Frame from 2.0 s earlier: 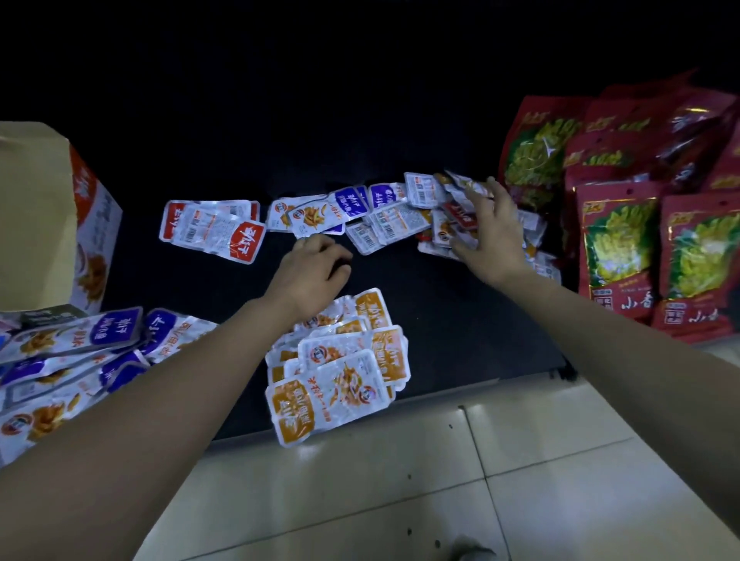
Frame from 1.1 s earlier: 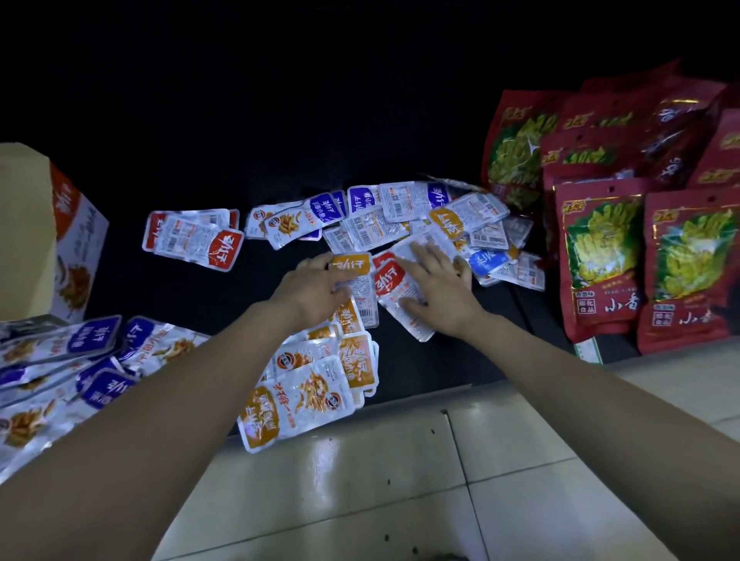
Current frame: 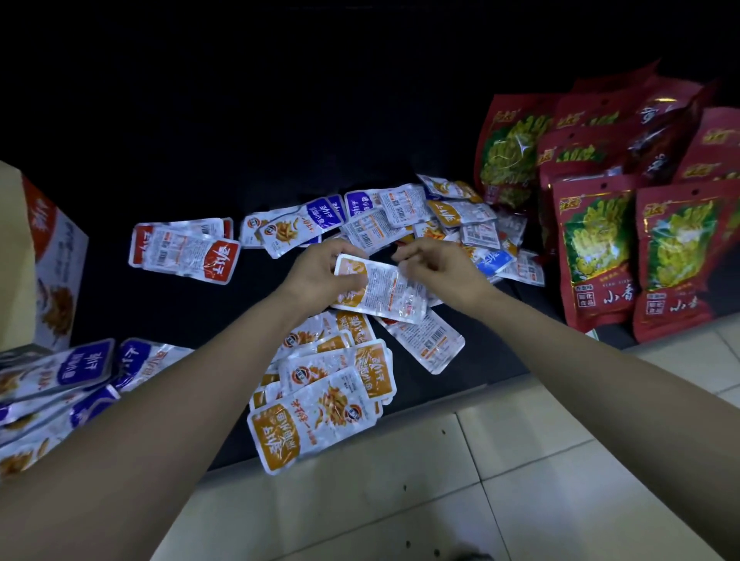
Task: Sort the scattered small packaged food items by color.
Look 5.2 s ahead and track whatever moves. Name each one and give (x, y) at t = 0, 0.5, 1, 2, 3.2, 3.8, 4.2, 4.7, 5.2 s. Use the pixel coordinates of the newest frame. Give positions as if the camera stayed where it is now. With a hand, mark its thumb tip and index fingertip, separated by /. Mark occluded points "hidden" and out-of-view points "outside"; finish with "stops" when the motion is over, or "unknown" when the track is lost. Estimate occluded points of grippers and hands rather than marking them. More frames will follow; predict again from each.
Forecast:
orange snack packet: (379, 289) (387, 271) (376, 274) (421, 336) (434, 378) stops
orange snack packet: (460, 213) (442, 235) (403, 262) (449, 322) (435, 377) stops
red snack packet: (425, 339) (425, 339) (425, 339) (416, 267) (409, 279) (297, 249) (193, 258) (169, 246) (175, 251)
red snack packet: (437, 282) (437, 282) (437, 282) (437, 282) (408, 301) (307, 286) (200, 281) (176, 270) (183, 277)
orange snack packet: hidden hidden hidden (455, 253) (455, 253) (455, 253) (455, 253) (455, 253) (438, 270)
left hand: (367, 279)/(365, 260) (367, 260)/(364, 250) (366, 249)/(379, 242) (368, 287)/(384, 279) (387, 276)/(382, 269) (240, 260)/(241, 240) (185, 312)/(200, 274) (189, 299)/(183, 265) (303, 268)/(308, 251)
right hand: (402, 265)/(396, 259) (436, 243)/(448, 222) (407, 262)/(401, 250) (442, 316)/(436, 310) (416, 307)/(409, 262) (320, 263)/(318, 232) (227, 264)/(216, 233) (226, 283)/(211, 246) (402, 254)/(404, 225)

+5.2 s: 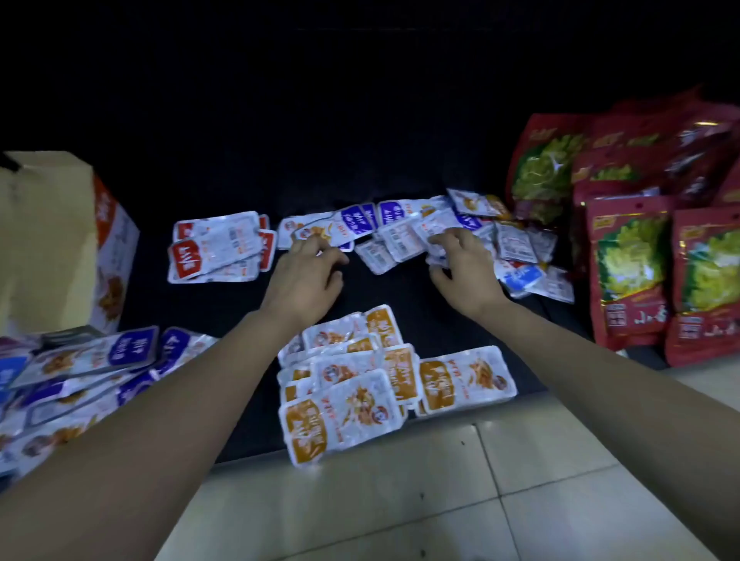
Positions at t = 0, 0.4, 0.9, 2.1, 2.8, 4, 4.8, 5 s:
orange snack packet: (466, 280) (451, 294) (429, 329) (429, 329) (429, 329) (362, 250) (336, 268) (341, 270)
orange snack packet: hidden (499, 241) (471, 288) (471, 320) (448, 364) (399, 294) (386, 306) (393, 307)
orange snack packet: hidden hidden hidden (452, 275) (395, 285) (341, 318) (320, 323) (330, 327)
purple snack packet: hidden hidden (444, 230) (434, 243) stops
left hand: (336, 271)/(341, 255) (417, 271)/(422, 239) (416, 268)/(421, 241) (410, 247)/(409, 243) (368, 269)/(370, 265) (302, 320)/(309, 315) (277, 321)/(291, 315) (291, 321)/(308, 319)
right hand: (432, 263)/(435, 235) (467, 282)/(463, 259) (466, 275)/(467, 251) (461, 243)/(453, 240) (456, 370)/(435, 299) (376, 269)/(373, 253) (347, 285)/(349, 263) (356, 284)/(356, 268)

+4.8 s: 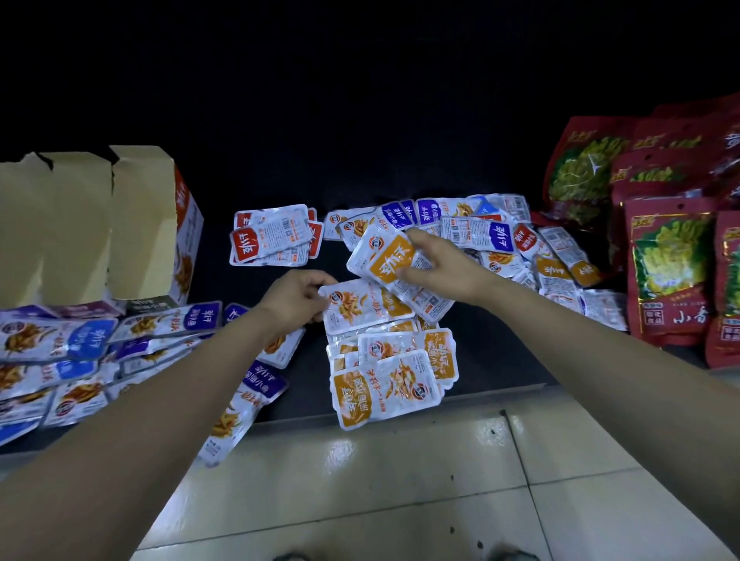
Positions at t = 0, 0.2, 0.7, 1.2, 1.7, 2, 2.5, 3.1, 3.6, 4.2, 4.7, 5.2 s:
orange snack packet: (384, 253) (390, 255) (366, 299) hidden hidden hidden hidden hidden hidden hidden hidden hidden
orange snack packet: (423, 296) (430, 297) (412, 317) (388, 327) (396, 321) (396, 321) (396, 321) (396, 321) (396, 321) hidden hidden hidden
orange snack packet: hidden hidden hidden (422, 459) (422, 459) (422, 459) (422, 459) (387, 480) (402, 503) (384, 324) (390, 341) (390, 341)
orange snack packet: hidden hidden hidden (589, 333) (589, 333) (572, 338) (534, 329) (534, 329) (534, 329) (534, 329) (536, 332) (494, 278)
left hand: (327, 300)/(340, 295) (339, 301)/(355, 300) (304, 284)/(319, 278) (367, 299)/(368, 290) (429, 310)/(421, 272) (432, 318)/(425, 280) (413, 382)/(399, 289) (375, 395)/(358, 321) (372, 385)/(362, 319) (349, 301)/(357, 272) (416, 278)/(421, 266) (417, 260)/(416, 267)
right hand: (392, 270)/(394, 251) (401, 269)/(401, 255) (378, 308)/(364, 286) (389, 307)/(378, 290) (496, 297)/(526, 261) (483, 316)/(502, 277) (418, 394)/(419, 392) (402, 496)/(392, 441) (419, 486)/(411, 477) (400, 317)/(393, 306) (502, 314)/(496, 280) (497, 273)/(501, 255)

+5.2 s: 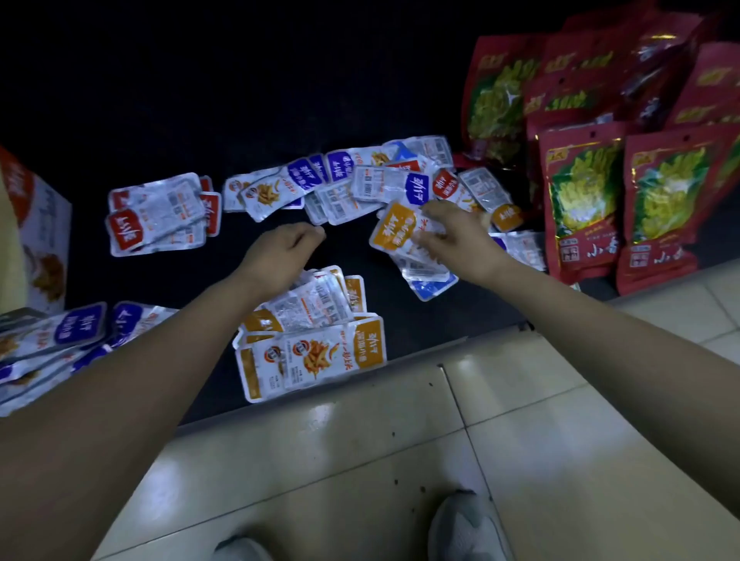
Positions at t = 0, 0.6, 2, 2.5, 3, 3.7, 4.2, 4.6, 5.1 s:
orange snack packet: (409, 236) (293, 269) (281, 270) (281, 270) (281, 270) (281, 270) hidden hidden hidden
orange snack packet: (423, 230) (423, 230) (451, 241) (439, 243) (439, 228) (494, 198) (364, 210) (358, 222) (359, 223)
orange snack packet: (491, 199) (491, 199) (491, 199) (491, 199) (477, 200) (469, 206) (363, 226) (355, 239) (355, 242)
light blue snack packet: hidden hidden hidden hidden hidden hidden (450, 232) (452, 230) (437, 260)
light blue snack packet: (428, 280) hidden (398, 249) (409, 254) stops
left hand: (322, 227)/(328, 234) (265, 254)/(279, 254) (377, 228)/(362, 197) (404, 245)/(406, 206) (399, 251)/(404, 213) (407, 224)/(404, 211) (356, 191)/(353, 184) (353, 204)/(351, 197) (356, 206)/(357, 200)
right hand: (413, 230)/(418, 209) (299, 256)/(302, 263) (455, 244)/(464, 218) (450, 247)/(455, 221) (445, 236)/(456, 213) (490, 204)/(511, 192) (450, 241)/(450, 222) (432, 254)/(451, 212) (426, 271)/(438, 242)

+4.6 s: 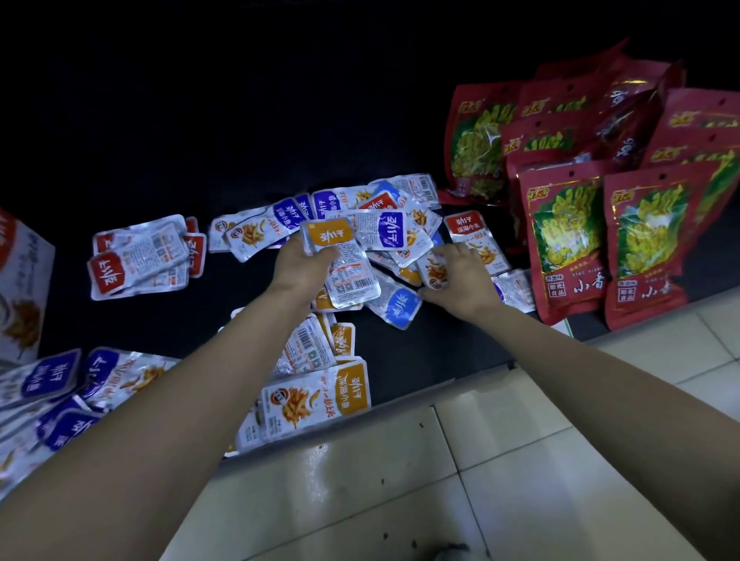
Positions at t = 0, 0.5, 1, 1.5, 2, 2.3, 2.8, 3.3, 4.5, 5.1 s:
orange snack packet: (341, 261) (342, 263) (296, 250) (272, 248) (265, 298) (262, 311) (251, 313) (240, 314) stops
orange snack packet: (333, 283) (332, 289) (277, 293) (245, 276) hidden hidden hidden hidden hidden hidden
light blue snack packet: (435, 268) (420, 300) (405, 340) stops
purple snack packet: (375, 229) (375, 229) (375, 229) (375, 229) (375, 229) (375, 229) (377, 236) (377, 247) hidden hidden
red snack packet: hidden hidden hidden hidden hidden hidden hidden (385, 291) (389, 266) (375, 272)
red snack packet: (476, 242) (476, 242) (476, 242) (476, 242) (476, 242) (476, 242) (476, 242) (476, 242) (442, 252) (419, 284)
left hand: (335, 245)/(333, 237) (338, 247)/(339, 240) (291, 242)/(298, 239) (203, 293)/(215, 283) (189, 305)/(201, 275) (221, 287)/(231, 303) (350, 262)/(357, 228) (377, 259)/(371, 218) (375, 254)/(366, 237) (393, 261)/(383, 259)
right hand: (418, 291)/(435, 248) (411, 309)/(423, 278) (315, 258)/(322, 236) (274, 257)/(278, 229) (278, 301)/(261, 280) (281, 282)/(269, 266) (401, 271)/(413, 265) (395, 285)/(401, 247) (439, 276)/(452, 241) (418, 283)/(416, 269)

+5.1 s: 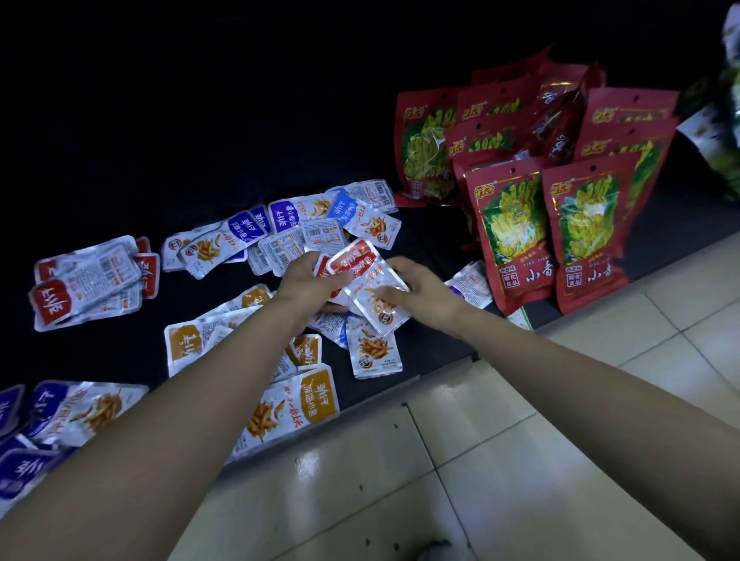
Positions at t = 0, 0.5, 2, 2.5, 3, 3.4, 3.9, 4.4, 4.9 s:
purple snack packet: hidden hidden (308, 300) (308, 300) (308, 300) (307, 274) hidden hidden hidden
red snack packet: (334, 278) (304, 274) (265, 257) (268, 258) (314, 260) (378, 245) (259, 252) (256, 263) (259, 262)
red snack packet: (370, 285) (338, 279) (291, 263) (304, 260) (339, 257) (402, 238) (288, 251) (283, 263) (286, 261)
purple snack packet: (468, 286) (393, 287) (377, 313) stops
light blue snack packet: (364, 220) (364, 220) (350, 241) (343, 290) stops
red snack packet: hidden hidden hidden hidden hidden hidden (336, 261) (354, 257) (335, 231)
left hand: (351, 265)/(341, 264) (314, 264)/(309, 255) (268, 250)/(257, 240) (283, 257)/(275, 242) (265, 266)/(281, 243) (295, 265)/(297, 245) (277, 241)/(274, 237) (275, 252)/(271, 246) (279, 249)/(275, 241)
right hand: (377, 285)/(374, 271) (382, 301)/(380, 278) (362, 240)/(361, 226) (326, 253)/(334, 230) (343, 255)/(345, 245) (405, 244)/(403, 239) (340, 248)/(352, 257) (365, 245)/(374, 247) (349, 210)/(355, 208)

